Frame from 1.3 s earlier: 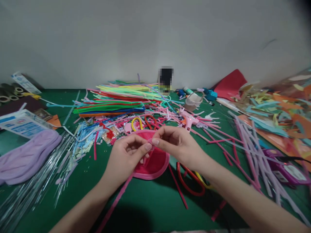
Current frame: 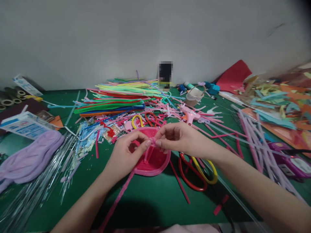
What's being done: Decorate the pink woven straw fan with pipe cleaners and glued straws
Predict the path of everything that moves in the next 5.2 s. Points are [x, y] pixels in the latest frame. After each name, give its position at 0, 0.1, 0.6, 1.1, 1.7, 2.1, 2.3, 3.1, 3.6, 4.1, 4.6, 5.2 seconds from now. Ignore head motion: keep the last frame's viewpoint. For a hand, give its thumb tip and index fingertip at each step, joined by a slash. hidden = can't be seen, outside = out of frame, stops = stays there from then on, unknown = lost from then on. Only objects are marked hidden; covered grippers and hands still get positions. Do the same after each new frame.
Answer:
left hand: [153, 141]/[150, 147] [153, 143]/[151, 150] [145, 139]/[144, 146] [149, 143]/[149, 148] [155, 144]/[153, 144] [157, 146]/[152, 148] [152, 140]/[149, 146] [151, 139]/[151, 150] [150, 138]/[147, 137] [152, 139]/[151, 137] [156, 143]/[156, 142] [157, 145]/[155, 142]
right hand: [152, 147]/[155, 145] [153, 152]/[155, 150] [147, 139]/[151, 143] [151, 141]/[151, 143] [153, 142]/[155, 139] [152, 141]/[154, 146] [155, 140]/[152, 132] [164, 147]/[154, 147] unknown

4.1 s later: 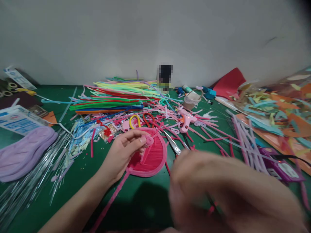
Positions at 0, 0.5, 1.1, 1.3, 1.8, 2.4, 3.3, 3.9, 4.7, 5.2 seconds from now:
small pink pipe cleaner ornament: [148, 139] [152, 143] [152, 145] [152, 147] [150, 142] [149, 141] [150, 140] [149, 142] [149, 139] [150, 141]
left hand: [150, 139]/[148, 138] [154, 144]/[153, 142] [154, 146]/[152, 143] [154, 145]/[152, 144] [154, 147]/[151, 143] [150, 141]/[149, 141] [153, 142]/[150, 144] [146, 143]/[148, 145] [149, 142]/[148, 143] [152, 145]/[152, 146]
right hand: [168, 173]/[165, 171] [161, 147]/[155, 146] [159, 144]/[153, 144] [159, 142]/[152, 144] [155, 145]/[154, 145] [154, 141]/[151, 141] [155, 140]/[152, 142] [154, 144]/[150, 146] [153, 136]/[155, 144] [155, 143]/[153, 146]

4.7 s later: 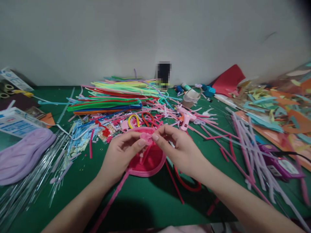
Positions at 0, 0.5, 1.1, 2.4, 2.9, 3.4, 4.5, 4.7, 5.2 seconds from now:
long pink pipe cleaner: hidden hidden hidden hidden hidden hidden [108, 124] [97, 114] [89, 109]
left hand: [148, 141]/[147, 143] [152, 145]/[151, 145] [146, 138]/[145, 143] [113, 124]/[117, 126] [122, 132]/[125, 142] [119, 128]/[121, 129] [138, 112]/[138, 116] [131, 107]/[132, 113] [123, 102]/[127, 107]
right hand: [152, 136]/[154, 144] [154, 143]/[152, 146] [159, 137]/[160, 142] unknown

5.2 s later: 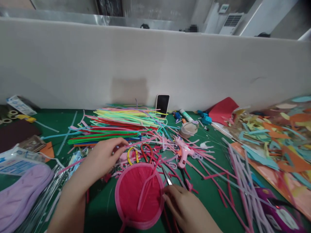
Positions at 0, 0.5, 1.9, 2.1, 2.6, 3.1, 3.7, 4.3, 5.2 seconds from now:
long pink pipe cleaner: [92, 157] [129, 165] [145, 181] [146, 180] [144, 170] [146, 164] [150, 159] [152, 163] [141, 178]
clear plastic straw: outside outside outside outside [213, 228] [233, 179] [201, 172] [205, 177] [193, 179]
left hand: [125, 146]/[128, 147] [138, 163]/[136, 168] [159, 175]/[156, 179] [161, 173]/[161, 177] [163, 161]/[163, 165] [156, 158]/[164, 153] [154, 160]/[153, 171] [154, 165]/[152, 175] [144, 176]/[138, 186]
right hand: [166, 195]/[162, 198] [193, 204]/[185, 198] [196, 183]/[196, 187] [189, 184]/[191, 187] [193, 182]/[193, 186] [191, 156]/[182, 151] [161, 157]/[152, 148] [157, 162]/[153, 160] [150, 186]/[153, 192]

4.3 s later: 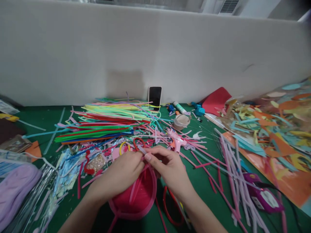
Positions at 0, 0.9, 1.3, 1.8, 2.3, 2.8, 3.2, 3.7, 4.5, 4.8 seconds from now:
long pink pipe cleaner: [141, 157] [130, 172] [141, 147] [143, 164] [149, 149] [149, 157] [150, 159] [150, 146] [148, 169] [148, 155]
clear plastic straw: [194, 167] [183, 170] [189, 150] [191, 161] [194, 155] [199, 164] [200, 164] [194, 169] [200, 170] [192, 173]
left hand: [144, 158]/[143, 168] [132, 170]/[127, 180] [139, 152]/[142, 157] [143, 158]/[141, 166] [147, 152]/[148, 160] [146, 156]/[147, 154] [150, 157]/[150, 157] [148, 153]/[140, 165] [143, 162]/[142, 169] [142, 159]/[143, 165]
right hand: [145, 155]/[142, 153] [139, 179]/[142, 184] [145, 140]/[146, 146] [146, 167]/[152, 171] [154, 143]/[156, 151] [152, 159]/[150, 155] [152, 164]/[153, 161] [160, 147]/[157, 148] [160, 172]/[160, 180] [158, 153]/[158, 161]

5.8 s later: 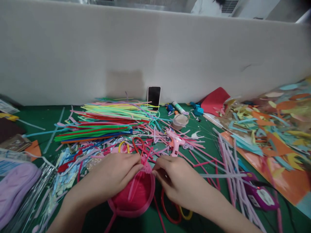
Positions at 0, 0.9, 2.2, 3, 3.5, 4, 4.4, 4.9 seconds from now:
long pink pipe cleaner: [146, 168] [152, 167] [150, 151] [153, 150] [151, 162] [153, 175] [149, 153] [152, 163]
clear plastic straw: [198, 175] [198, 173] [185, 171] [187, 168] [187, 181] [165, 184] [185, 168] [186, 173]
left hand: [141, 165]/[140, 172] [143, 159]/[143, 167] [142, 154]/[142, 160] [146, 150]/[146, 156] [142, 154]/[146, 159] [147, 163]/[151, 169] [150, 162]/[152, 138] [152, 162]/[157, 158]
right hand: [158, 170]/[155, 177] [157, 167]/[161, 176] [159, 153]/[159, 160] [159, 152]/[159, 159] [157, 162]/[160, 172] [158, 175]/[160, 183] [160, 159]/[152, 156] [159, 164]/[157, 165]

